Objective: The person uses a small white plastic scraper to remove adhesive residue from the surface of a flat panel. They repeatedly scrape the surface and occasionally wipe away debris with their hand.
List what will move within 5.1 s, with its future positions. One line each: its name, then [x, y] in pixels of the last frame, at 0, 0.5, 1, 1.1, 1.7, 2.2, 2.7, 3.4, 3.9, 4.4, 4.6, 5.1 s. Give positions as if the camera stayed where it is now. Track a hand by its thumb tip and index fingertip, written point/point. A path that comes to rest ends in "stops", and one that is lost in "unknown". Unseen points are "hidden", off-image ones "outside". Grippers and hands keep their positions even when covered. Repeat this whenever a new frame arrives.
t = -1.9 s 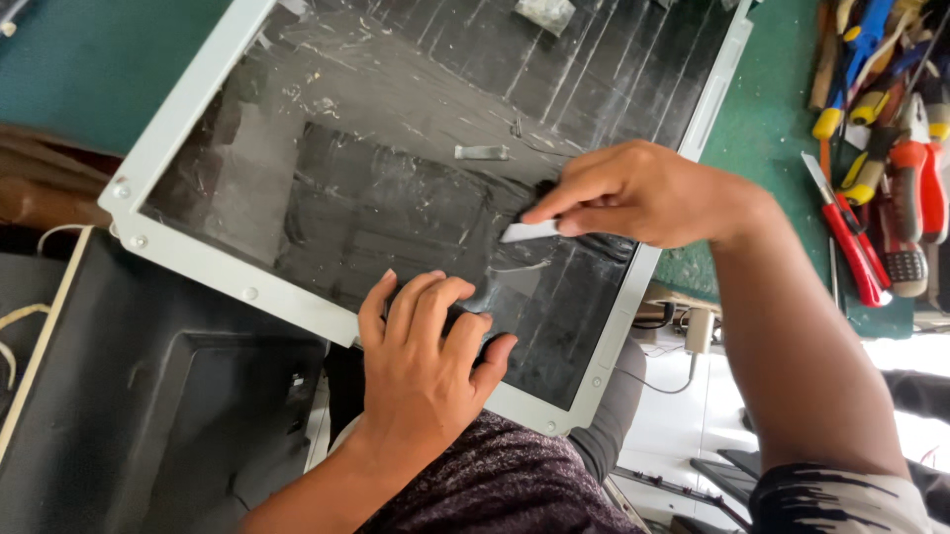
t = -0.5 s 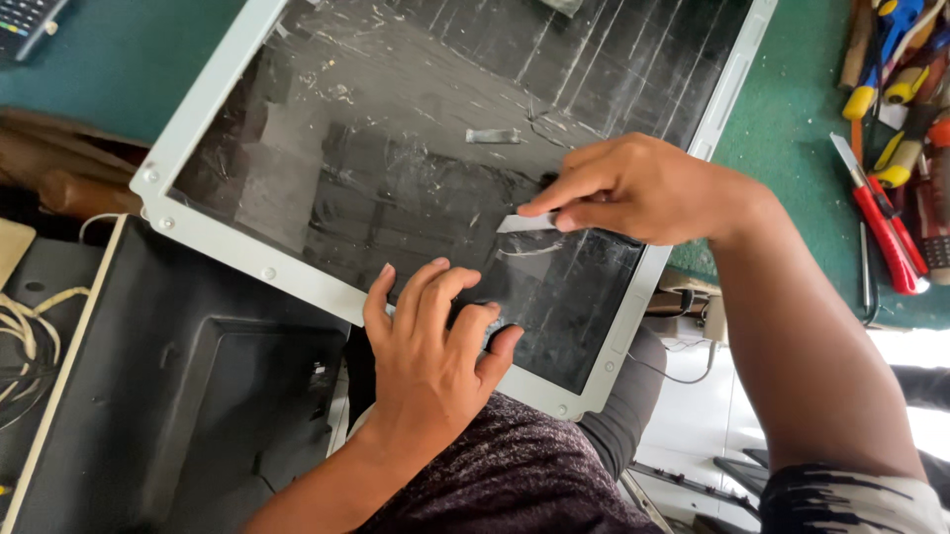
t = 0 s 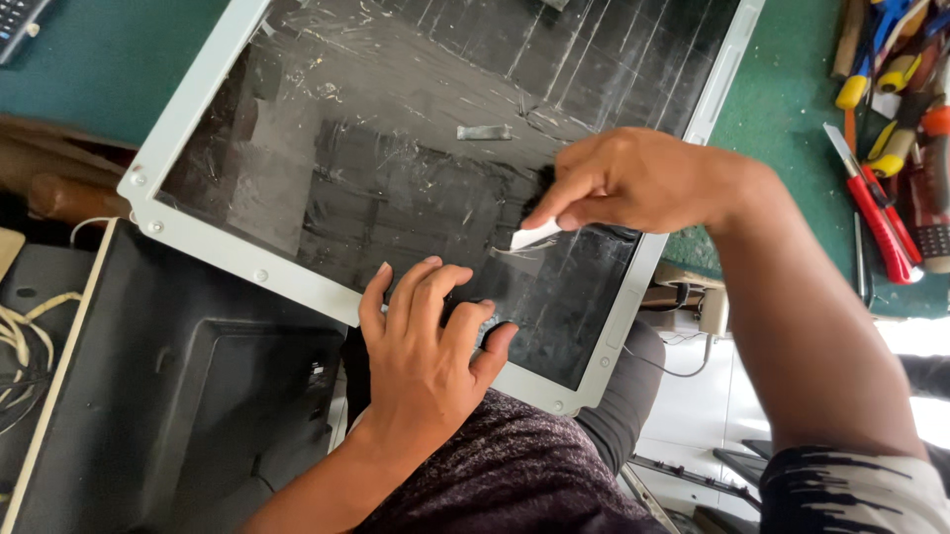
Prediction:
small white scraper blade: [536, 233] [562, 243] [551, 224] [542, 231] [567, 237] [536, 220] [533, 238] [549, 232] [550, 235] [553, 232] [516, 233] [520, 236]
right hand: [562, 223]/[525, 222] [585, 230]/[547, 235] [585, 221]/[543, 215] [572, 220]/[532, 215] [591, 228]/[553, 229] [572, 218]/[532, 214] [564, 228]/[526, 230] [581, 229]/[541, 225] [580, 232]/[542, 228] [583, 231]/[544, 227] [545, 225]/[508, 222] [550, 224]/[514, 228]

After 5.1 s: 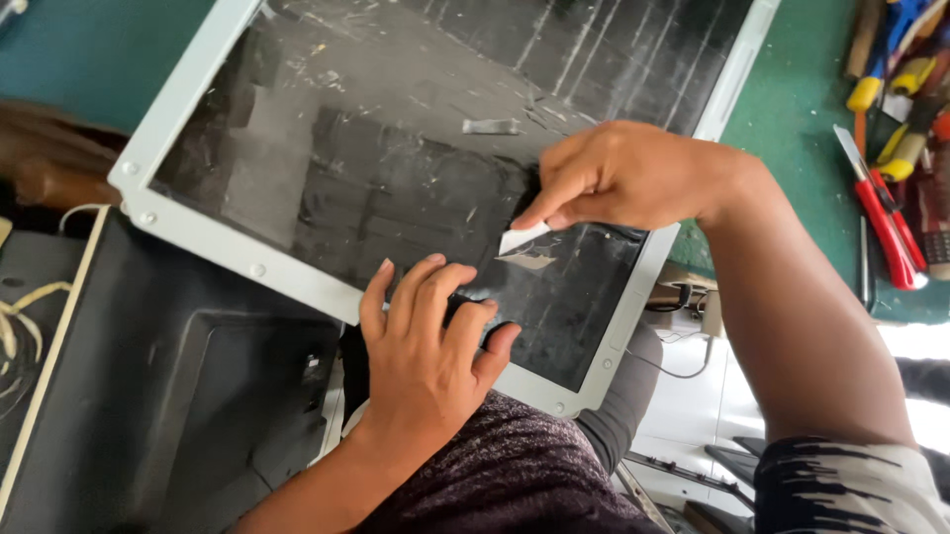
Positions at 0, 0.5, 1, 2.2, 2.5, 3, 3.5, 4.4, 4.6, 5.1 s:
small white scraper blade: [524, 236] [537, 237] [575, 187] [578, 175] [582, 166] [619, 169] [631, 97] [651, 150] [656, 152] [645, 163]
beige clump of adhesive residue: [528, 261] [528, 261] [528, 261] hidden hidden [531, 113] [532, 141] [539, 69] stops
left hand: [514, 317]/[485, 321] [510, 319]/[482, 320] [514, 331]/[490, 266] [517, 266]/[520, 278] [485, 246]/[494, 251] [501, 89]/[544, 62] [583, 235]/[512, 109] [540, 229]/[602, 154] [551, 175]/[595, 111] [576, 53]/[584, 20]
right hand: [555, 224]/[519, 228] [572, 230]/[531, 230] [593, 219]/[580, 177] [591, 204]/[588, 165] [598, 198]/[595, 160] [627, 193]/[647, 151] [632, 146]/[648, 98] [651, 175]/[662, 142] [652, 176]/[662, 145] [647, 182]/[653, 161]

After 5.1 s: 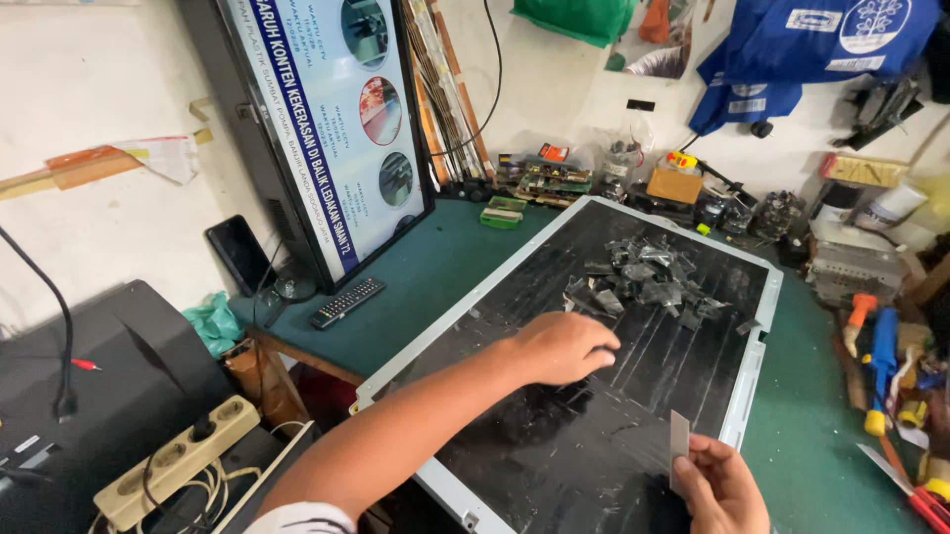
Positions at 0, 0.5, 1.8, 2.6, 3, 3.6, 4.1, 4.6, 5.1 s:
small white scraper blade: [678, 444] [664, 447] [604, 481] [615, 503] [608, 501] [622, 506] stops
left hand: [611, 361]/[616, 347] outside/[560, 507] outside/[542, 488] stops
right hand: [682, 458]/[685, 444] [674, 466]/[672, 454] [623, 493]/[592, 472] [629, 503]/[599, 496] [624, 499]/[599, 498] [636, 500]/[608, 495] stops

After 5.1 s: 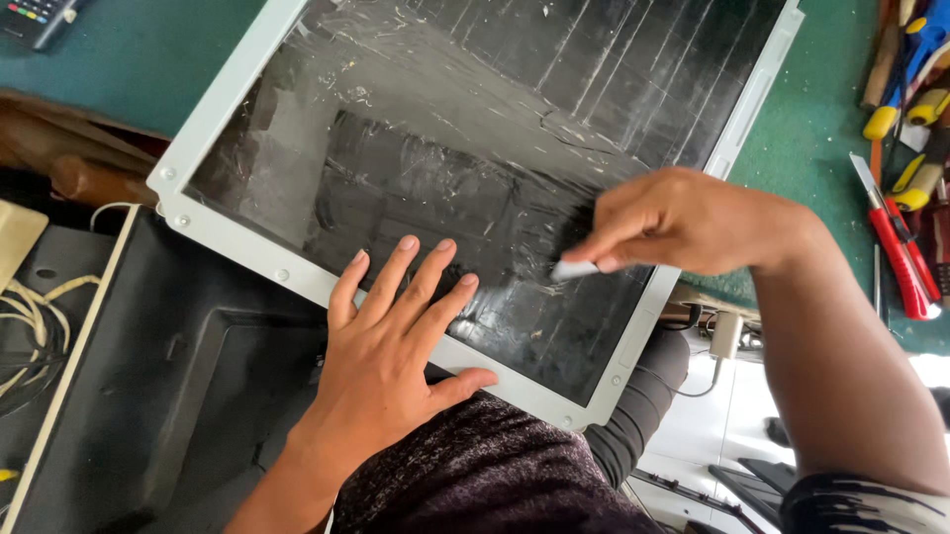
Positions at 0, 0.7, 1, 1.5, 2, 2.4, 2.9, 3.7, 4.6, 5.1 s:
small white scraper blade: [576, 268] [529, 262] [550, 253] [536, 246] [529, 252] [538, 252] [528, 251] [577, 283] stops
right hand: [599, 266]/[561, 264] [555, 259]/[528, 257] [581, 254]/[542, 250] [567, 252]/[529, 244] [560, 253]/[522, 247] [572, 250]/[529, 247] [561, 250]/[523, 248] [595, 273]/[559, 273] [590, 278]/[553, 282] [599, 279]/[560, 280]

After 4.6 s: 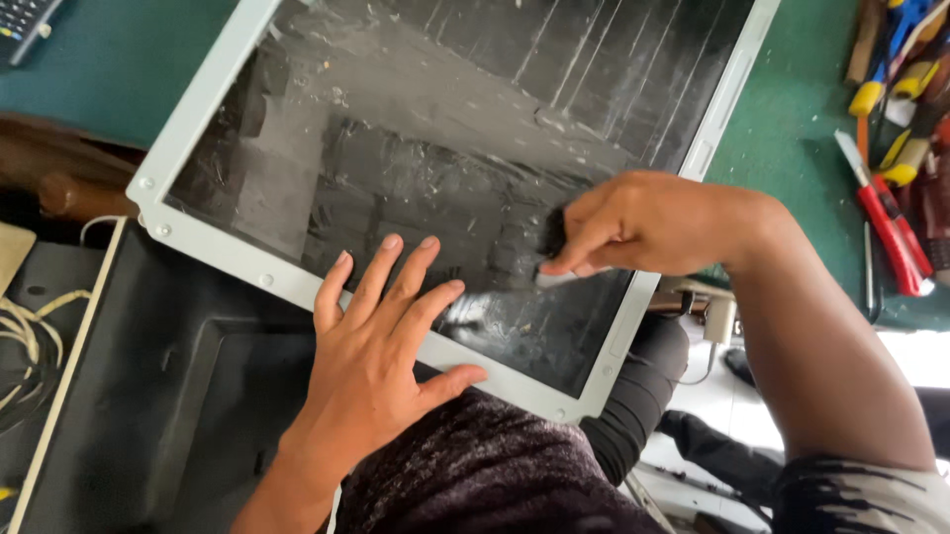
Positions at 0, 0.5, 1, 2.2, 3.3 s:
small white scraper blade: [558, 277] [565, 280] [569, 284] [559, 222] [560, 226]
left hand: [494, 367]/[458, 289] [494, 366]/[457, 290] [491, 371]/[461, 291] [522, 306]/[521, 267] [527, 301]/[501, 320]
right hand: [576, 272]/[540, 278] [585, 273]/[546, 276] [587, 279]/[547, 276] [566, 230]/[567, 208] [571, 233]/[573, 213]

